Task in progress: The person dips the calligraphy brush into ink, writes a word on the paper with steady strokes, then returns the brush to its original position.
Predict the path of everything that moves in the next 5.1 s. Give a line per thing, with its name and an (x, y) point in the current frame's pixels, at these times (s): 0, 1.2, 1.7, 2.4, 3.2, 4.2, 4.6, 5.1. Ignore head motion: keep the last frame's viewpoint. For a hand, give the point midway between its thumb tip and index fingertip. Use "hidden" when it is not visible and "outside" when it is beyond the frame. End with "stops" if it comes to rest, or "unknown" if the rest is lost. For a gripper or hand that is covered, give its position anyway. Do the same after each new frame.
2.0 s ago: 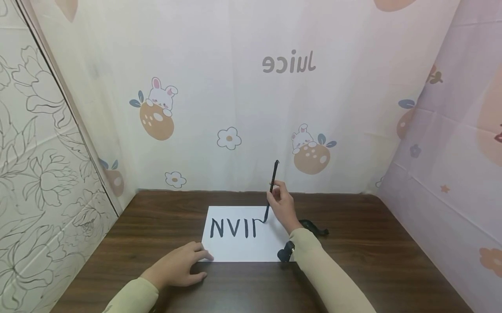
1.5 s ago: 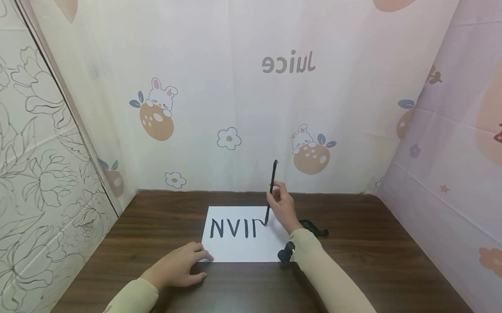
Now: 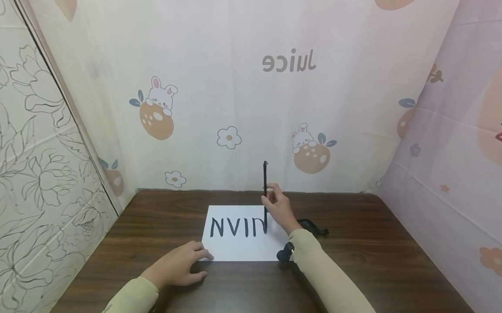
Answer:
black calligraphy brush: (265, 197) (261, 198) (259, 198) (264, 189) (279, 185) (279, 189) stops
right hand: (271, 193) (265, 195) (263, 194) (269, 185) (285, 183) (286, 187) (284, 189) (283, 190)

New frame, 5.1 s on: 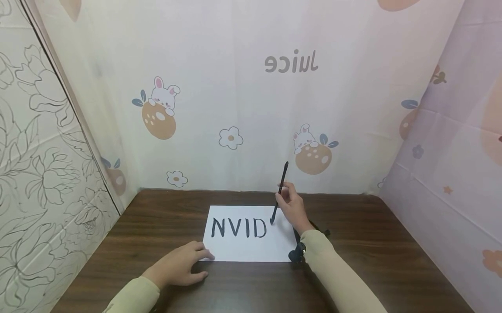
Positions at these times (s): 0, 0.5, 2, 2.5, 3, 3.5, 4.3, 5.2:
black calligraphy brush: (279, 192) (280, 194) (277, 199) (279, 197) (284, 192) (289, 189) stops
right hand: (285, 191) (285, 192) (282, 197) (285, 194) (290, 187) (295, 186) (296, 187) (295, 191)

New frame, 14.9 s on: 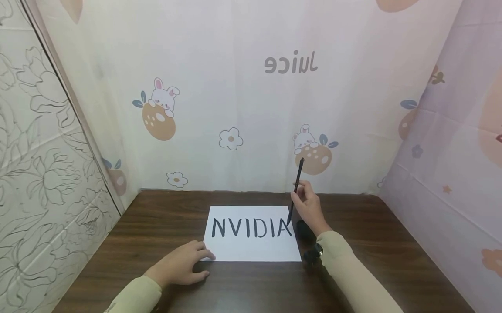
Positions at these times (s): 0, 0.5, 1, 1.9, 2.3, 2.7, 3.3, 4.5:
black calligraphy brush: (295, 192) (298, 190) (306, 186) (322, 199) (323, 208) (324, 214) (322, 223) (321, 227)
right hand: (301, 190) (305, 186) (311, 185) (327, 190) (329, 196) (327, 205) (326, 213) (324, 217)

